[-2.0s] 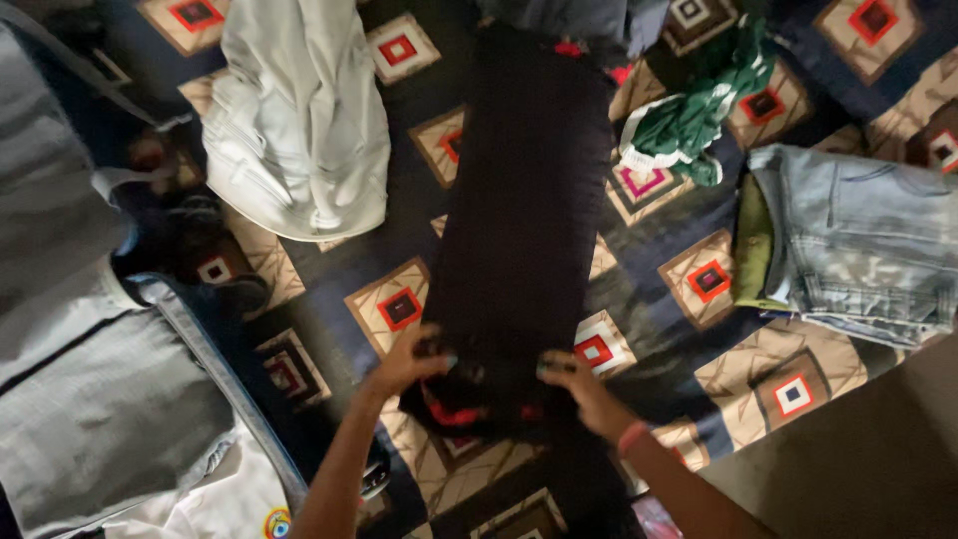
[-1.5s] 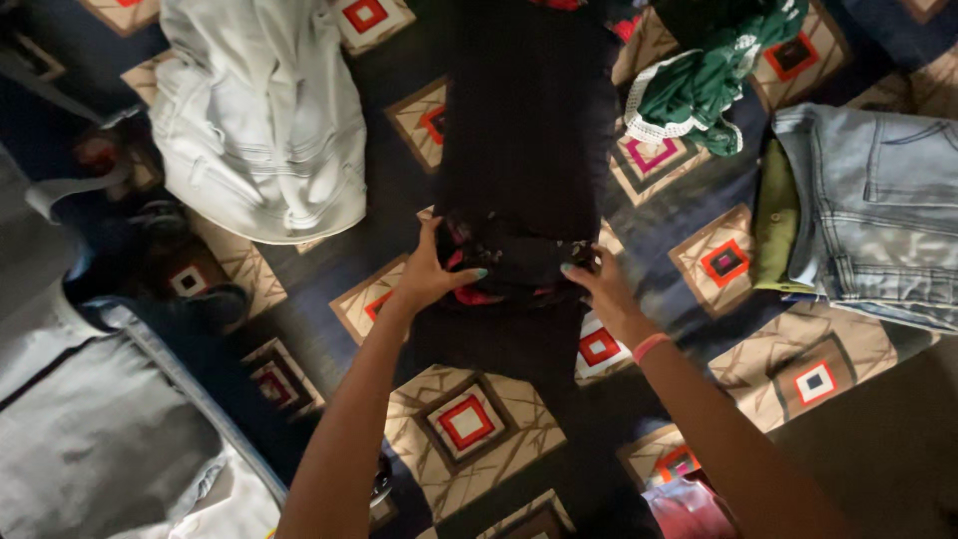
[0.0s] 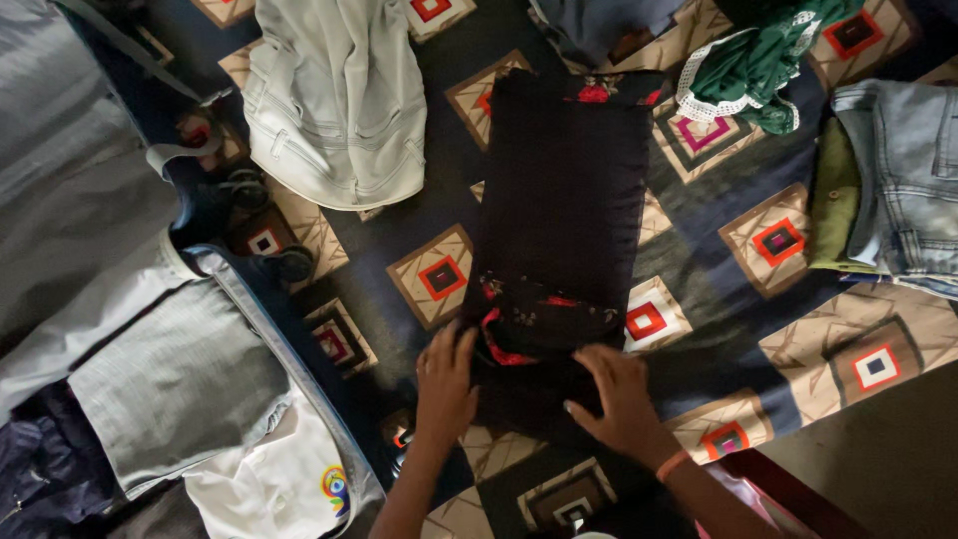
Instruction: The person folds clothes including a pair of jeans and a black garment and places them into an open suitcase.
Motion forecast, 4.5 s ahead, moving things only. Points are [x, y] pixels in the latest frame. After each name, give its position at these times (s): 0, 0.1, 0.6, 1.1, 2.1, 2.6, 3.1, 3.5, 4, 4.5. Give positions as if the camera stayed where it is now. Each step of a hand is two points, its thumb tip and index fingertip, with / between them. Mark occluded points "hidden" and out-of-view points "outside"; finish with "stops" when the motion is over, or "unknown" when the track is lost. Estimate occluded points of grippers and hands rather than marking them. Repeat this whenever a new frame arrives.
black garment with red floral trim: [560, 255] [561, 255] [551, 250] [549, 249] [544, 248] stops
left hand: [472, 383]/[460, 329] [470, 373]/[483, 313] [489, 317]/[482, 286] [600, 352]/[600, 340] [592, 345]/[581, 346] [590, 345]/[584, 334] [585, 322]/[582, 309] [573, 304]/[574, 294] [520, 319]/[508, 269] [480, 330]/[485, 297]
right hand: [569, 410]/[575, 359] [571, 390]/[586, 328] [598, 343]/[622, 297] [621, 342]/[618, 325] [585, 345]/[599, 315] [598, 347]/[594, 334] [604, 312]/[597, 292] [592, 314]/[586, 306] [586, 317]/[594, 281] [587, 339]/[585, 297]

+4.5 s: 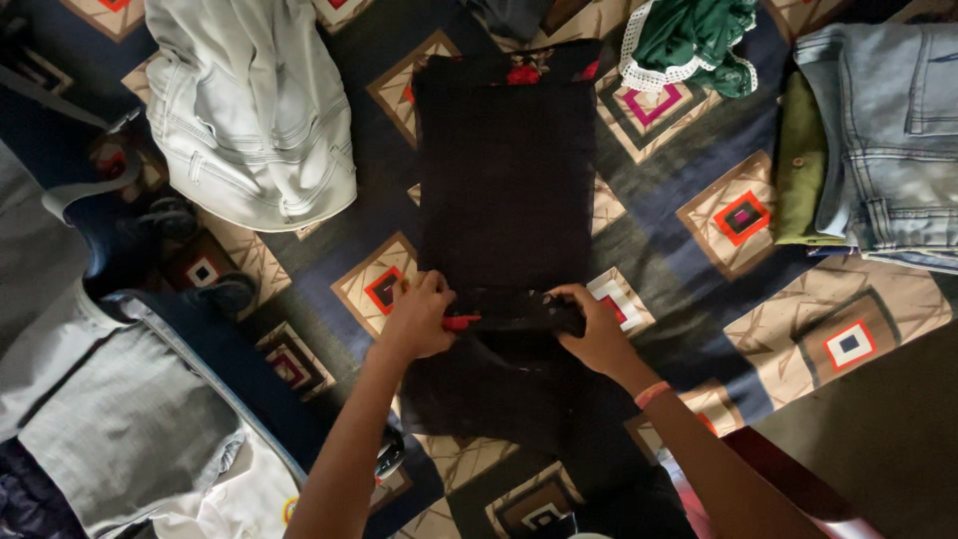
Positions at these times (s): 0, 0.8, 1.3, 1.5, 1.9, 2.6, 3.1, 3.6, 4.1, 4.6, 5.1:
black garment with red floral trim: [503, 247] [502, 230] [503, 229] [503, 229] [513, 241] [515, 283] [520, 288] [521, 285] [517, 289] [517, 272] [516, 272]
left hand: [447, 336]/[449, 300] [457, 260]/[457, 227] [391, 334]/[419, 292] [395, 341]/[437, 304] [441, 327]/[457, 311] [446, 293]/[443, 275] [446, 293]/[431, 277] [437, 326]/[420, 301] [490, 324]/[479, 281] [521, 291]/[501, 235] [481, 280]/[449, 239]
right hand: [559, 336]/[554, 291] [560, 288]/[581, 228] [599, 319]/[593, 271] [590, 332]/[555, 296] [582, 318]/[553, 304] [583, 291]/[581, 289] [586, 307]/[590, 289] [595, 312]/[611, 285] [553, 303]/[567, 260] [529, 275]/[529, 229] [564, 269]/[589, 220]

